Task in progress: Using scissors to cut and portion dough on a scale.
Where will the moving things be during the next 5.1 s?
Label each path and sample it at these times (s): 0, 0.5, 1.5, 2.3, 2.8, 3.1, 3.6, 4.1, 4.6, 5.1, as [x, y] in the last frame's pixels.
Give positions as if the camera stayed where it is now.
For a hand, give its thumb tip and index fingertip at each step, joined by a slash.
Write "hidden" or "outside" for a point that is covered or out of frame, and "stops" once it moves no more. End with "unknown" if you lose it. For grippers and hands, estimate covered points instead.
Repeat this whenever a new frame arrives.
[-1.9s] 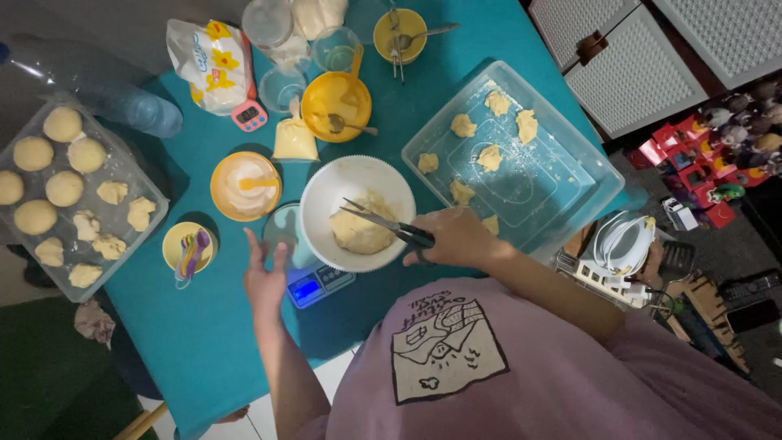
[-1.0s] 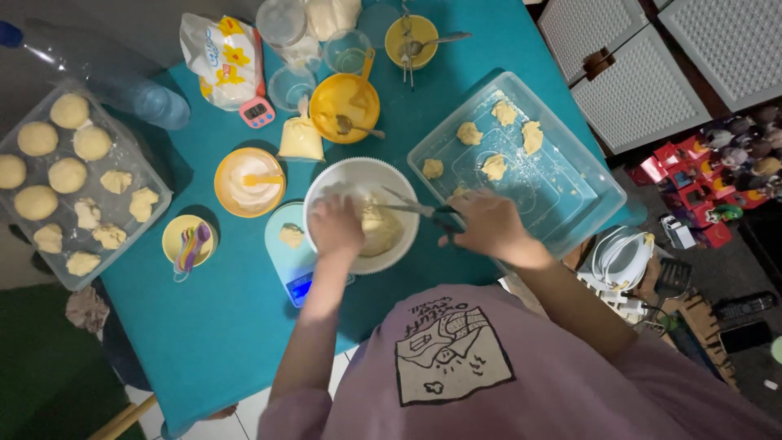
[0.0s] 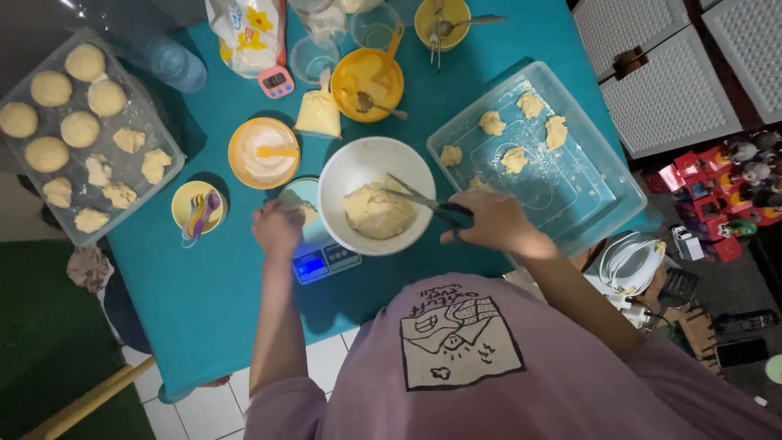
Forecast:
black-handled scissors: [434, 205] [352, 268] [426, 222] [492, 154] [485, 194] [556, 176] [565, 173] [487, 181] [412, 181] [468, 197]
white mixing bowl: [376, 196] [376, 196] [376, 196] [376, 196] [376, 196] [376, 196] [376, 196] [376, 196] [391, 193] [405, 202]
large lump of dough: [380, 209] [380, 209] [380, 209] [380, 209] [380, 209] [380, 209] [400, 205] [398, 202] [400, 216] [409, 221]
small dough piece: [304, 214] [307, 214] [307, 214] [309, 214] [372, 194] [532, 206] [547, 195] [560, 185] stops
left hand: [297, 211]/[287, 203] [293, 208]/[288, 208] [382, 209]/[376, 187] [305, 218]/[290, 199] [363, 203]/[358, 192] [478, 219]/[474, 171] [406, 222]/[402, 168] [409, 208]/[411, 184] [404, 214]/[405, 201] [413, 208]/[416, 205]
right hand: [443, 239]/[451, 208] [356, 268]/[352, 300] [427, 225]/[416, 246] [517, 165]/[475, 181] [467, 225]/[467, 196] [518, 203]/[532, 190] [557, 196]/[572, 187] [464, 200]/[472, 179] [409, 210]/[419, 182] [472, 222]/[472, 195]

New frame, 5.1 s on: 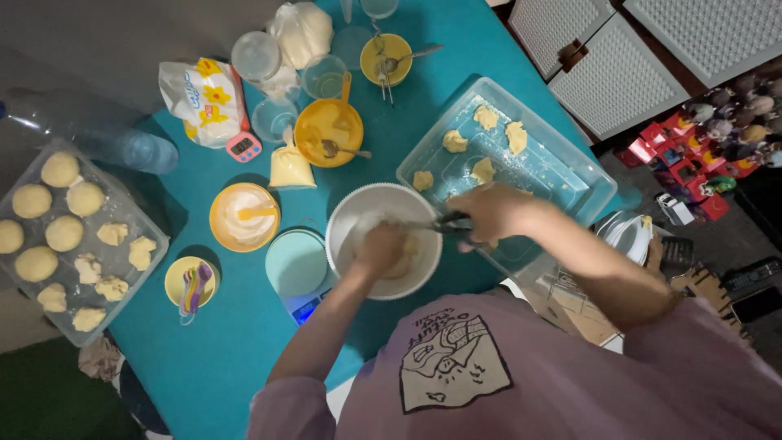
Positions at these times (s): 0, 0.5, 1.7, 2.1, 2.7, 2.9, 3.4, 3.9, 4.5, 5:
black-handled scissors: [440, 225] [399, 227] [393, 219] [379, 217] [446, 199] [463, 200] [484, 189] [477, 201] [310, 278] [329, 274]
large lump of dough: [396, 254] [392, 252] [382, 237] stops
small dough piece: hidden hidden [364, 239] [336, 227] [294, 262] [297, 250] [297, 250] [300, 251] [302, 252] [308, 245]
left hand: [397, 241]/[400, 237] [396, 243]/[399, 237] [361, 224]/[343, 189] [337, 234]/[332, 215] [289, 258]/[284, 251] [260, 261]/[266, 248] [283, 248]/[273, 240] [306, 240]/[297, 236] [281, 245]/[279, 248] [269, 230]/[282, 232]
right hand: [449, 248]/[444, 221] [419, 228]/[419, 212] [419, 216]/[413, 205] [415, 219]/[408, 206] [458, 226]/[471, 209] [467, 231]/[485, 212] [480, 210]/[482, 194] [474, 222]/[478, 209] [321, 260]/[309, 313] [340, 262]/[338, 311]

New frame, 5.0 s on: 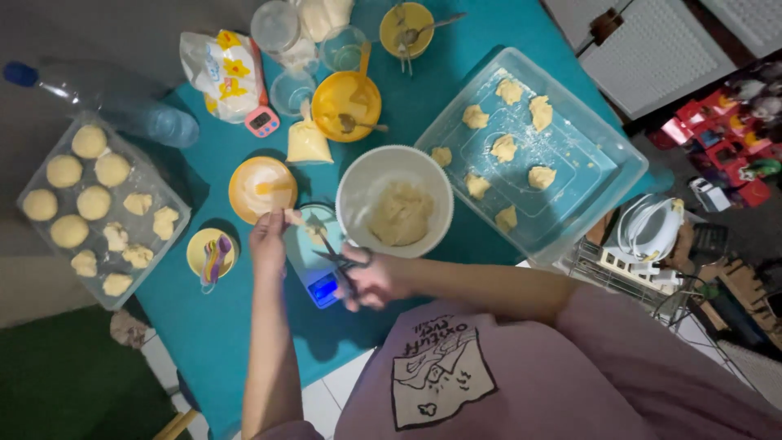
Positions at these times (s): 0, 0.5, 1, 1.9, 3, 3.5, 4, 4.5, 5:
black-handled scissors: [336, 258] [522, 200] [517, 184] [342, 280] [438, 211] [431, 212] [420, 190] [432, 188] [448, 187]
white mixing bowl: [395, 203] [395, 203] [395, 203] [395, 203] [395, 203] [394, 221] [393, 213] [383, 214] [386, 216]
small dough piece: [314, 229] [314, 229] [306, 227] [309, 232] [316, 238] [309, 245] [285, 259] [301, 260] [301, 260]
left hand: [278, 211]/[291, 213] [420, 229]/[407, 217] [308, 228]/[291, 223] [295, 215]/[294, 227] [324, 258]/[309, 226] [310, 253]/[303, 244] [283, 259]/[266, 244] [278, 254]/[278, 238] [312, 262]/[300, 248]
right hand: [348, 246]/[344, 295] [569, 198]/[507, 232] [552, 183]/[498, 213] [349, 284]/[344, 320] [452, 228]/[428, 235] [446, 230]/[424, 237] [417, 217]/[412, 215] [428, 211]/[420, 209] [442, 208]/[434, 207]

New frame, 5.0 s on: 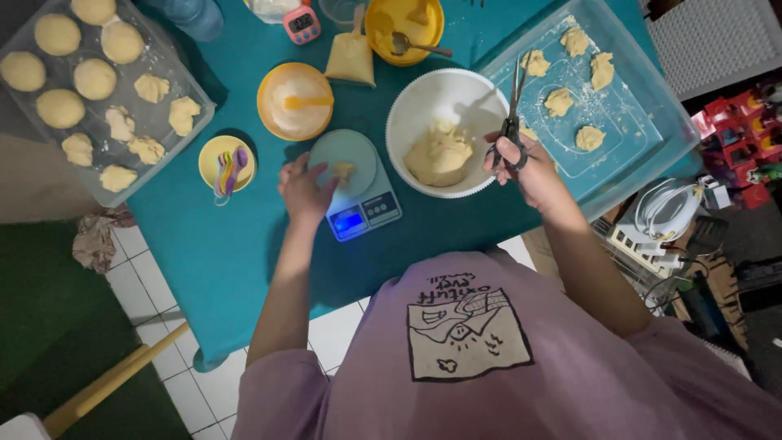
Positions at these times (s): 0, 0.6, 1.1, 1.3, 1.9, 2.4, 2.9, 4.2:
black-handled scissors: [512, 117] [491, 150] [599, 137] [655, 93] [631, 102] [462, 129] [468, 117] [464, 138]
white mixing bowl: [450, 133] [457, 127] [457, 127] [457, 127] [457, 127] [433, 141] [433, 131] [429, 127]
large lump of dough: [439, 155] [439, 155] [439, 155] [439, 155] [431, 160] [421, 173] [425, 152] [436, 146]
small dough piece: [343, 172] [469, 167] [569, 163] [620, 124] [618, 111] [616, 102] stops
left hand: [336, 183]/[325, 165] [372, 168]/[365, 162] [516, 188]/[508, 122] [470, 165]/[466, 125] [455, 169]/[441, 124] [434, 165]/[434, 148] [446, 165]/[446, 144] [438, 156]/[443, 145]
right hand: [502, 139]/[487, 139] [477, 180]/[474, 163] [585, 155]/[600, 130] [625, 120]/[652, 110] [609, 122]/[621, 121] [450, 153]/[458, 132] [457, 146]/[461, 123] [492, 142]/[490, 116]

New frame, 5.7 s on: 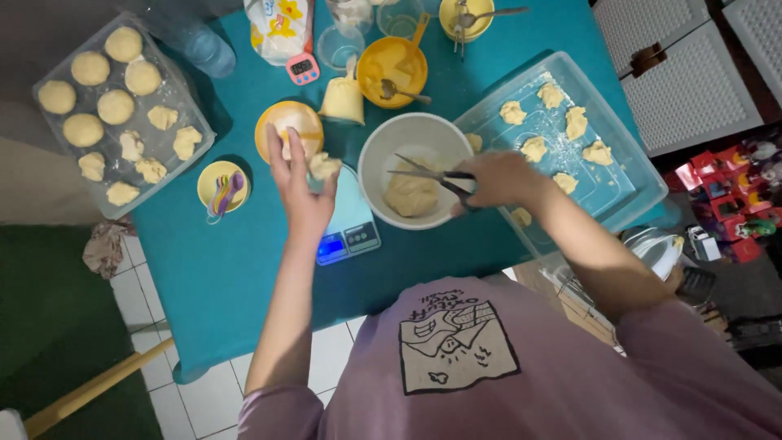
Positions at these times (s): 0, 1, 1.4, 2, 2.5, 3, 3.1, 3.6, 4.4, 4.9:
black-handled scissors: [441, 177] [338, 237] [306, 225] [454, 246] [441, 226] [339, 231] [336, 224] [438, 255] [428, 231] [398, 247]
small dough piece: [324, 165] [312, 203] [300, 208] [306, 213] [315, 210] [323, 207] [324, 206] [322, 207] [319, 210] [344, 206]
left hand: [337, 169]/[290, 127] [312, 201]/[300, 192] [304, 206]/[298, 204] [389, 192]/[383, 163] [349, 176]/[342, 166] [320, 196]/[314, 197] [321, 190]/[314, 199] [369, 164]/[356, 137] [317, 202]/[314, 194] [332, 206]/[323, 199]
right hand: [456, 215]/[455, 177] [356, 231]/[338, 267] [331, 207]/[296, 244] [503, 240]/[443, 264] [485, 226]/[441, 257] [363, 212]/[330, 254] [363, 203]/[325, 241] [463, 239]/[440, 260] [449, 240]/[432, 260] [414, 256]/[400, 274]

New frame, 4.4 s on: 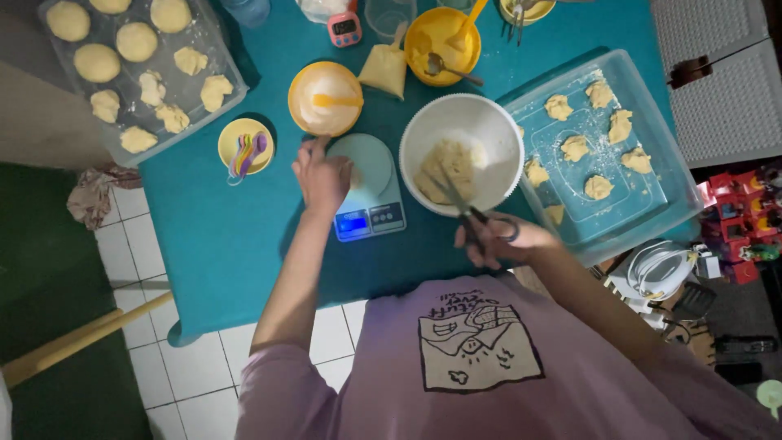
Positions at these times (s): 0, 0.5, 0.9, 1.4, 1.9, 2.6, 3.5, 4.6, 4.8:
black-handled scissors: [466, 211] [433, 224] [465, 209] [594, 222] [580, 231] [584, 228] [446, 170] [436, 154] [448, 148]
white mixing bowl: [462, 155] [462, 155] [462, 155] [462, 155] [462, 155] [462, 155] [431, 169] [442, 149] [442, 149]
large lump of dough: [445, 172] [445, 172] [445, 172] [445, 172] [432, 185] [434, 189] [431, 192] [435, 173] [435, 173]
small dough piece: [353, 178] [385, 176] [419, 174] [579, 216] [575, 249] [569, 262] [577, 244] stops
small dough piece: hidden hidden hidden hidden hidden hidden hidden [410, 141] [384, 136]
left hand: [349, 171]/[346, 163] [360, 177]/[352, 169] [409, 193]/[406, 187] [491, 211]/[473, 155] [451, 184]/[436, 163] [454, 193]/[449, 145] [418, 174]/[426, 170] [402, 150]/[409, 118] [377, 150]/[385, 112]
right hand: [489, 222]/[463, 242] [452, 235]/[430, 253] [439, 237]/[448, 201] [574, 228]/[590, 214] [580, 253]/[598, 241] [576, 249]/[590, 238] [470, 169]/[464, 151] [463, 165]/[459, 147] [475, 169]/[481, 153]

